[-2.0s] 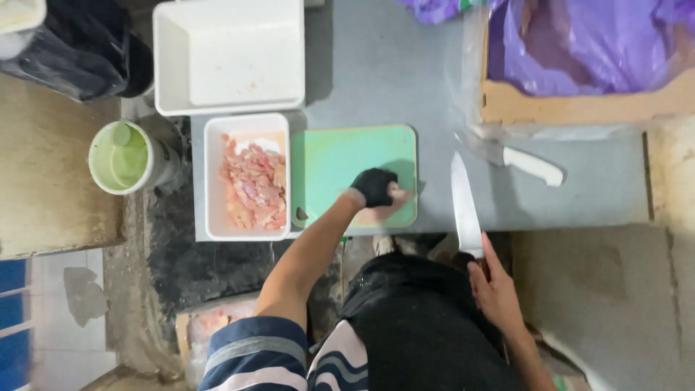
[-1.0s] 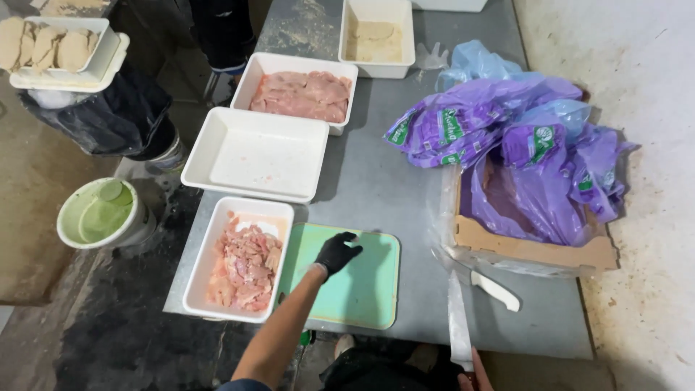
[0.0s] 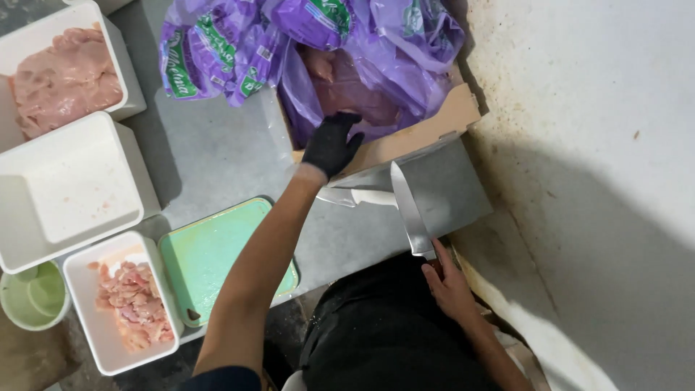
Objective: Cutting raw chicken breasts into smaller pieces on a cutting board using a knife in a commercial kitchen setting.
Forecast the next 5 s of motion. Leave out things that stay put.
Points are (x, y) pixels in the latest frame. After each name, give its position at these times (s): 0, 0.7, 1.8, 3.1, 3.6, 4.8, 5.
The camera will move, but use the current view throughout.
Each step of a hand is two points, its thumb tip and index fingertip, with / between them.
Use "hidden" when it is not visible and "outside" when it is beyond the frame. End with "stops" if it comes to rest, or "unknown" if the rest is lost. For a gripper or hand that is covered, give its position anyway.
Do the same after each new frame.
large chef's knife with brown handle: (414, 223) (455, 208) (451, 210) (442, 206) (438, 208) (338, 262) (329, 277)
raw chicken breast: (361, 98) (361, 98) (361, 98) (375, 100) (366, 93) (253, 231) (252, 232)
left hand: (359, 136)/(358, 120) (408, 121)/(401, 110) (422, 97)/(420, 89) (381, 116)/(369, 102) (365, 100)/(357, 89) (261, 248)/(238, 229) (258, 245)/(251, 231)
right hand: (426, 267)/(434, 239) (483, 241)/(479, 226) (479, 243)/(475, 225) (470, 237)/(467, 222) (471, 242)/(466, 225) (368, 302)/(369, 274) (350, 316)/(353, 287)

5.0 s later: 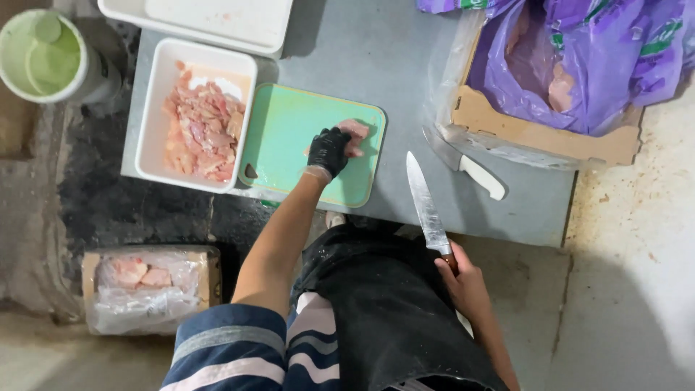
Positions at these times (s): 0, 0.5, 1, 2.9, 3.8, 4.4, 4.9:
large chef's knife with brown handle: (429, 215) (414, 212) (378, 177) (313, 192) (320, 213) (314, 197) (309, 192)
left hand: (347, 151)/(347, 135) (342, 155)/(344, 136) (341, 142)/(336, 136) (299, 164)/(296, 152) unknown
right hand: (436, 257)/(443, 236) (421, 256)/(426, 236) (393, 205)/(390, 206) (320, 219)/(325, 194) (336, 253)/(337, 224) (328, 236)/(331, 210) (314, 228)/(320, 201)

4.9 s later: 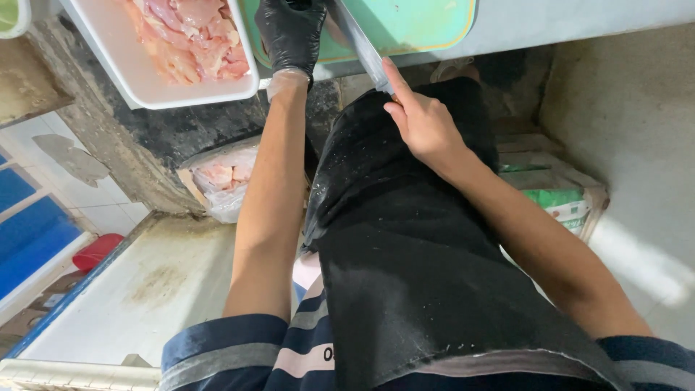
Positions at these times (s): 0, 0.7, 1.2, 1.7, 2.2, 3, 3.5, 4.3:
large chef's knife with brown handle: (367, 52) (421, 64) (422, 53) (449, 55) (504, 37) (459, 12) outside (404, 66)
small strip of raw chicken: (336, 28) (332, 12) (339, 3) hidden hidden hidden hidden hidden
right hand: (389, 108)/(389, 63) (446, 129)/(450, 81) (447, 123)/(452, 72) (463, 122)/(476, 72) (503, 120)/(525, 75) (476, 89)/(485, 45) (445, 35)/outside (420, 117)/(425, 80)

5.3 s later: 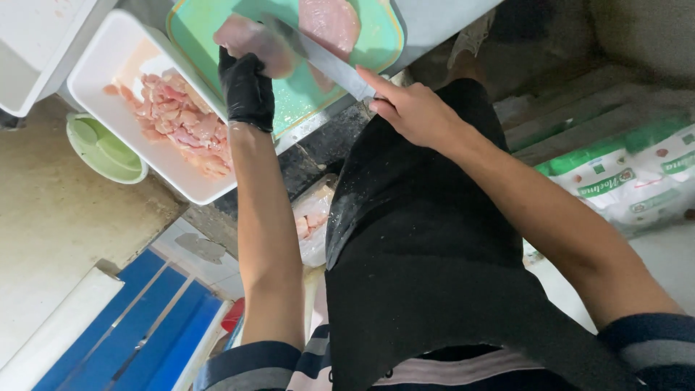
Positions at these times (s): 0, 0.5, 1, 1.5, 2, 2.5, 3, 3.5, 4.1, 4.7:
large chef's knife with brown handle: (337, 71) (388, 37) (370, 20) (370, 44) (366, 61) (368, 81) (368, 106) (381, 131) (347, 77) (390, 76)
raw chicken breast: (329, 30) (339, 16) (342, 14) (342, 13) (345, 23) (347, 31) (349, 39) (339, 46) (328, 37) (328, 37)
thin raw chicken slice: (256, 46) (222, 42) (222, 42) (222, 42) (222, 42) (222, 42) (222, 42) (222, 42) (222, 42) (245, 32)
thin raw chicken slice: hidden hidden hidden hidden hidden hidden hidden (293, 21) (297, 52) (234, 25)
left hand: (257, 61)/(243, 34) (332, 29)/outside (343, 27)/outside (344, 27)/outside (350, 27)/outside unknown
right hand: (377, 106)/(365, 68) (423, 94)/(425, 50) (392, 69)/(393, 20) (395, 85)/(391, 43) (385, 99)/(382, 54) (396, 119)/(391, 82) (404, 148)/(398, 108) (430, 165)/(411, 129) (375, 123)/(371, 81) (434, 129)/(425, 80)

